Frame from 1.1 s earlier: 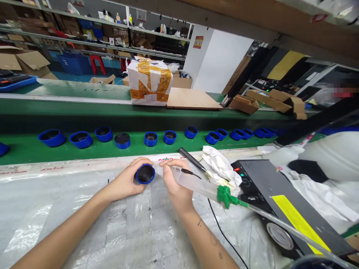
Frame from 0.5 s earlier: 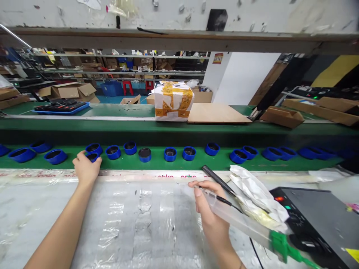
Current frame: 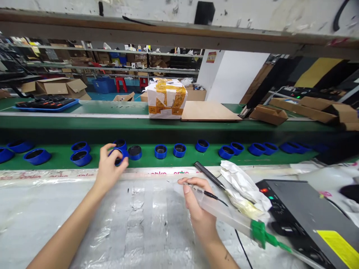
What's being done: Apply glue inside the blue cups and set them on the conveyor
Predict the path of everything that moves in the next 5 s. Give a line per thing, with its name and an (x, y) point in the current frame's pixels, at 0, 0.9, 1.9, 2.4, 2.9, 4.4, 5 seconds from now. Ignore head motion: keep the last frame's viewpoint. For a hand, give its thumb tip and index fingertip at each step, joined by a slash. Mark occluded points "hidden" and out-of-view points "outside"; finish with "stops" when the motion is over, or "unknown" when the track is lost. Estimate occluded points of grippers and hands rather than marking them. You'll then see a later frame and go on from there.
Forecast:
blue cup with black insert: (116, 156) (160, 189) stops
clear glue syringe with green cap: (222, 211) (211, 213) (212, 210) (211, 211) (210, 209) (205, 201) (208, 198)
left hand: (127, 158)/(123, 162) (168, 198)/(168, 181) (167, 197)/(168, 183) (166, 197)/(168, 183) (163, 198)/(168, 184) (167, 198)/(166, 178) (166, 197)/(167, 177)
right hand: (187, 185)/(186, 185) (177, 186)/(178, 185) (178, 190)/(178, 191) (175, 194)/(175, 195) (172, 195)/(172, 195) (168, 184)/(170, 183) (174, 179)/(175, 179)

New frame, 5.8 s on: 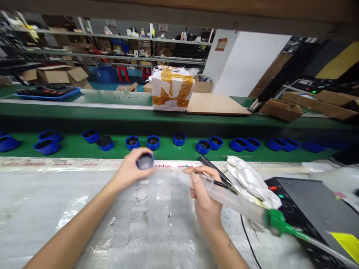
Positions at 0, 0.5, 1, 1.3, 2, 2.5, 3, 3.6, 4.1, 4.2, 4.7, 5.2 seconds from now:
blue cup with black insert: (145, 161) (119, 154) (86, 147) stops
blue cup with black insert: (105, 143) (105, 143) (134, 146) (164, 177) (161, 183) stops
clear glue syringe with green cap: (230, 199) (232, 200) (233, 202) (236, 216) (218, 205) (219, 205) (220, 204) (218, 206) (215, 206) (215, 206) (213, 203) (210, 205)
left hand: (150, 164)/(147, 152) (101, 137)/(97, 137) (144, 152)/(138, 136) (169, 192)/(170, 169) (161, 195)/(172, 175) (162, 195)/(170, 176) (162, 196)/(171, 177) (162, 196)/(171, 177) (163, 196)/(171, 178) stops
right hand: (192, 173)/(193, 171) (193, 173)/(194, 174) (195, 176)/(195, 176) (190, 182)/(192, 179) (179, 179)/(182, 177) (181, 180)/(182, 178) (183, 181)/(184, 180) (182, 185)/(182, 187) (178, 190)/(178, 191) (177, 191)/(177, 192) (174, 189)/(174, 192) (172, 188)/(172, 189)

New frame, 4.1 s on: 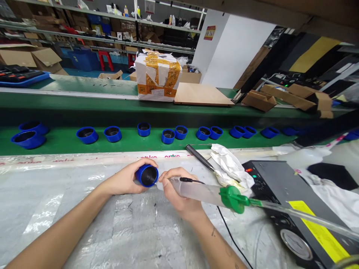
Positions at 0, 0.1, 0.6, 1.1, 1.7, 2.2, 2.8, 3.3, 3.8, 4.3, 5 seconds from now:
blue cup with black insert: (147, 176) (147, 175) (147, 175) (146, 177) (147, 177) (149, 178) (147, 176) (9, 132) (13, 141) stops
blue cup with black insert: (87, 135) (87, 135) (87, 135) (87, 135) (87, 135) (87, 135) (87, 135) (87, 135) (36, 123) (149, 169) (149, 172)
clear glue syringe with green cap: (199, 191) (198, 191) (197, 189) (193, 191) (194, 191) (197, 187) (201, 184) (216, 188) (211, 187) (212, 191) (204, 191)
left hand: (149, 187)/(157, 169) (149, 188)/(158, 169) (148, 188)/(158, 169) (148, 189)/(158, 171) (147, 188)/(158, 170) (149, 189)/(157, 170) (149, 189)/(157, 169) (53, 130)/(18, 128) (74, 132)/(68, 136) (150, 178)/(156, 158) (149, 179)/(158, 162)
right hand: (163, 180)/(163, 181) (162, 181)/(162, 182) (159, 179)/(159, 182) (156, 178)/(156, 179) (156, 177)/(156, 177) (158, 171)/(160, 171) (168, 166)/(168, 166) (180, 165)/(182, 164) (177, 166)/(177, 166) (174, 168)/(176, 166) (168, 168)/(170, 166)

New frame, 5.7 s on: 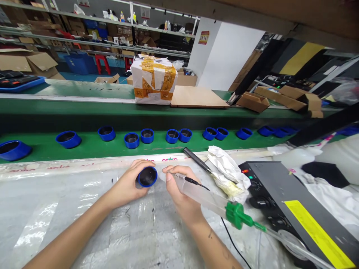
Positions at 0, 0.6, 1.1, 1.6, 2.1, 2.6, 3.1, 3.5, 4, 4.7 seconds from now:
blue cup with black insert: (147, 177) (146, 177) (146, 177) (146, 177) (146, 178) (144, 179) (145, 179) (145, 178) (49, 136) (22, 150)
blue cup with black insert: (107, 133) (107, 133) (107, 133) (107, 133) (107, 133) (107, 133) (107, 133) (107, 133) (107, 133) (62, 137)
clear glue syringe with green cap: (203, 196) (200, 197) (195, 197) (193, 196) (189, 198) (191, 196) (198, 192) (201, 191) (207, 202) (204, 200)
left hand: (145, 185)/(156, 167) (147, 184)/(156, 168) (148, 185)/(156, 169) (147, 185)/(157, 169) (150, 185)/(157, 168) (151, 185)/(158, 170) (147, 186)/(158, 168) (148, 185)/(158, 167) (83, 143)/(71, 133) (83, 142)/(81, 143)
right hand: (167, 174)/(168, 173) (165, 179)/(165, 180) (160, 183)/(159, 184) (156, 184)/(155, 183) (152, 182)/(152, 182) (154, 176)/(153, 176) (161, 171)/(161, 170) (165, 168)/(164, 170) (170, 172)/(172, 170) (168, 173)/(169, 171)

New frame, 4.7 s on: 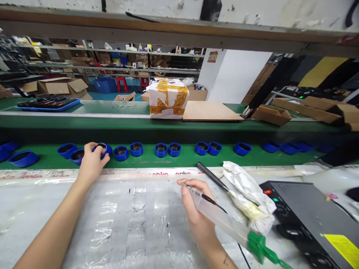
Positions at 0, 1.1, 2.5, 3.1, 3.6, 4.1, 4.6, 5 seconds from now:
blue cup with black insert: (102, 150) (162, 190) stops
clear glue syringe with green cap: (222, 219) (216, 209) (214, 212) (208, 213) (205, 211) (205, 212) (209, 210) (214, 208)
left hand: (107, 153)/(105, 153) (164, 195)/(171, 177) (162, 197)/(170, 185) (161, 198)/(170, 184) (164, 199)/(171, 182) (165, 198)/(169, 178) (163, 198)/(169, 179) (161, 197)/(169, 178)
right hand: (183, 187)/(184, 185) (180, 184)/(181, 184) (177, 193)/(177, 196) (171, 196)/(170, 197) (168, 194)/(169, 195) (169, 190)/(170, 190) (173, 187)/(174, 186) (179, 183)/(180, 183)

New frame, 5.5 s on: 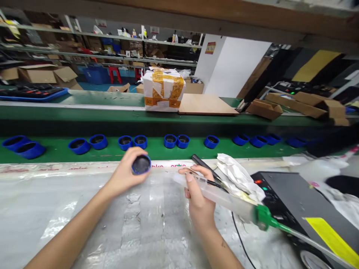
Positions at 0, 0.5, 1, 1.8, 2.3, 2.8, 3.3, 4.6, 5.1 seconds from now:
blue cup with black insert: (141, 164) (55, 152) (54, 153) (52, 156) stops
blue cup with black insert: (79, 146) (79, 146) (56, 135) (155, 183) stops
clear glue syringe with green cap: (223, 197) (218, 196) (214, 197) (211, 200) (211, 201) (213, 201) (210, 199) (204, 199) (198, 197)
left hand: (145, 167)/(144, 154) (73, 149)/(60, 142) (79, 136)/(68, 141) (154, 190)/(164, 175) stops
right hand: (187, 172)/(190, 170) (182, 174)/(185, 173) (180, 175)/(181, 176) (175, 177)/(178, 175) (176, 179)/(177, 177) (177, 180)/(178, 179) (176, 182)/(176, 183) (167, 186)/(168, 188) (165, 184)/(165, 184)

